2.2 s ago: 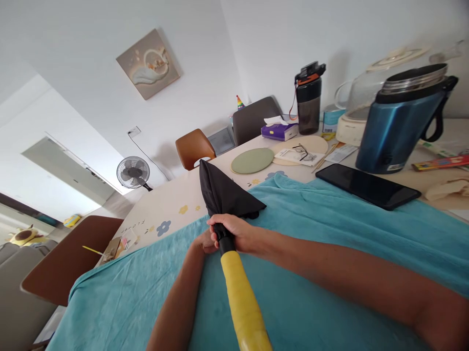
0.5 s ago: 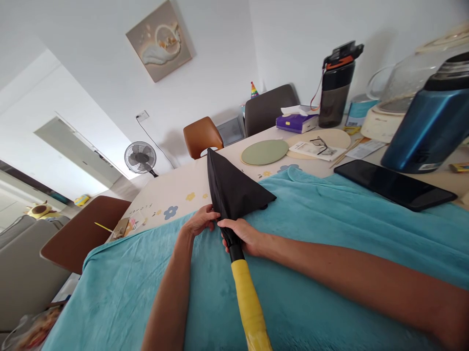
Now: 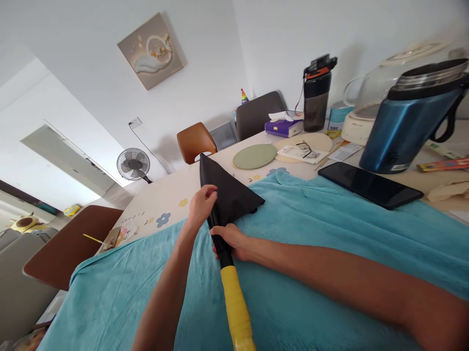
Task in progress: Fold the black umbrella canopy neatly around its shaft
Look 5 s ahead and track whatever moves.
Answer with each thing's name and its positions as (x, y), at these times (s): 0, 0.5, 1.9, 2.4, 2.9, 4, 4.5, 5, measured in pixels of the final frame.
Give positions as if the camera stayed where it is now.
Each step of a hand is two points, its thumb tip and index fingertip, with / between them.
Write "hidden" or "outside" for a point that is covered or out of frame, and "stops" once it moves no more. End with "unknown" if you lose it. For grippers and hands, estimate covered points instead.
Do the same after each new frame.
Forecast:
black umbrella with yellow handle: (224, 207) (215, 195) (216, 206) (214, 205) (212, 205) (212, 207) (215, 198) (216, 196)
left hand: (214, 193)/(217, 189) (248, 193)/(258, 188) (169, 211)/(169, 209) (165, 212)/(165, 209) (164, 222)/(163, 216) (196, 223)/(199, 218) (217, 212)/(219, 216) (225, 220)/(224, 229)
right hand: (211, 232)/(215, 232) (209, 230)/(213, 231) (210, 234)/(213, 234) (209, 227)/(213, 231) (212, 229)/(217, 230) (210, 231)/(213, 233) (209, 212)/(208, 218) (211, 215)/(214, 220)

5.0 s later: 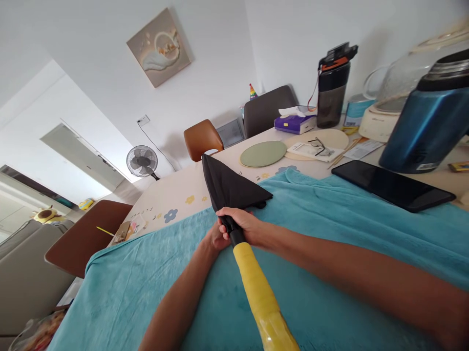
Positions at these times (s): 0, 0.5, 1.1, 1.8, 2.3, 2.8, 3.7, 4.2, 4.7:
black umbrella with yellow handle: (224, 194) (225, 201) (221, 190) (219, 200) (218, 202) (216, 203) (212, 204) (216, 196) (207, 202)
left hand: (232, 218)/(231, 227) (206, 199)/(209, 203) (256, 186)/(261, 188) (182, 214)/(182, 212) (179, 215)/(179, 213) (185, 220)/(187, 218) (194, 213)/(200, 207) (222, 210)/(225, 203) unknown
right hand: (218, 213)/(221, 217) (216, 228)/(218, 230) (218, 228)/(219, 229) (218, 220)/(221, 226) (217, 222)/(221, 227) (216, 225)/(221, 228) (215, 227)/(224, 225) (210, 216)/(212, 224) (210, 220)/(212, 225)

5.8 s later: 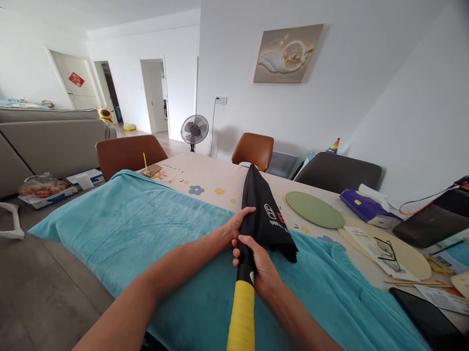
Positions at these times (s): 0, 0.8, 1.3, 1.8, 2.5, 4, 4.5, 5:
left hand: (255, 209)/(263, 224) (292, 234)/(302, 239) (287, 238)/(292, 241) (258, 187)/(263, 186) (217, 191)/(218, 191) unknown
right hand: (239, 237)/(239, 240) (242, 239)/(243, 244) (242, 242)/(244, 247) (240, 237)/(242, 244) (247, 234)/(246, 241) (255, 224)/(250, 231) (251, 229)/(253, 236) (233, 239)/(232, 245)

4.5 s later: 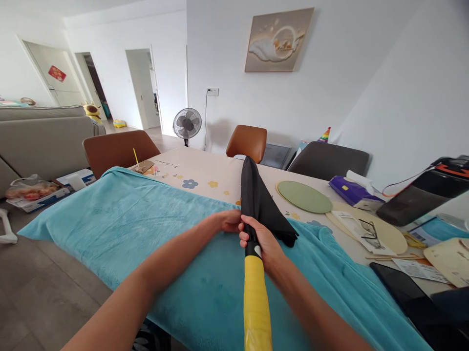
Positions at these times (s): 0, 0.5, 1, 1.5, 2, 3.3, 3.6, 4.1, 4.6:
black umbrella with yellow handle: (253, 203) (245, 212) (247, 207) (248, 208) (249, 201) (244, 206) (246, 205) (264, 203) (261, 203)
right hand: (242, 216)/(244, 223) (225, 227)/(224, 233) (233, 223)/(233, 228) (234, 223)/(234, 230) (238, 223)/(238, 226) (237, 224)/(241, 230) (237, 224)/(236, 227) (249, 215)/(245, 219) (246, 218)/(248, 223)

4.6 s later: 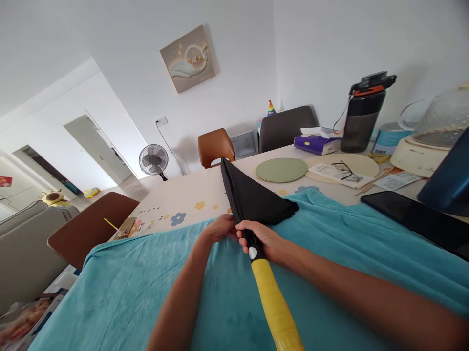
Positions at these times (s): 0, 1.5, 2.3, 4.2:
left hand: (237, 224)/(240, 225) (230, 186)/(231, 182) (198, 222)/(200, 219) (225, 230)/(229, 234)
right hand: (237, 229)/(240, 233) (237, 238)/(238, 237) (238, 222)/(243, 231) (232, 238)/(234, 239)

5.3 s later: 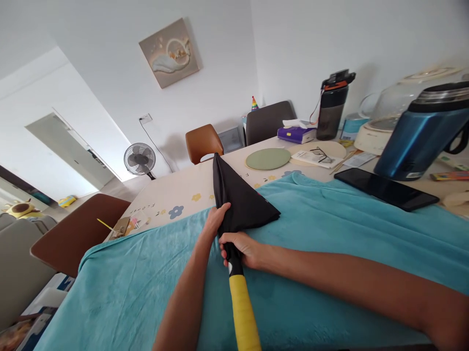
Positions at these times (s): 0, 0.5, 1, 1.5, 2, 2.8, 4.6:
black umbrella with yellow handle: (234, 211) (240, 212) (227, 200) (231, 212) (222, 208) (222, 209) (236, 206)
left hand: (228, 203)/(225, 211) (239, 200)/(243, 196) (260, 203)/(266, 204) unknown
right hand: (220, 241)/(221, 243) (220, 241)/(220, 241) (221, 241)/(220, 242) (222, 242)/(223, 241) (221, 232)/(225, 238) (221, 235)/(227, 238) (229, 226)/(233, 231)

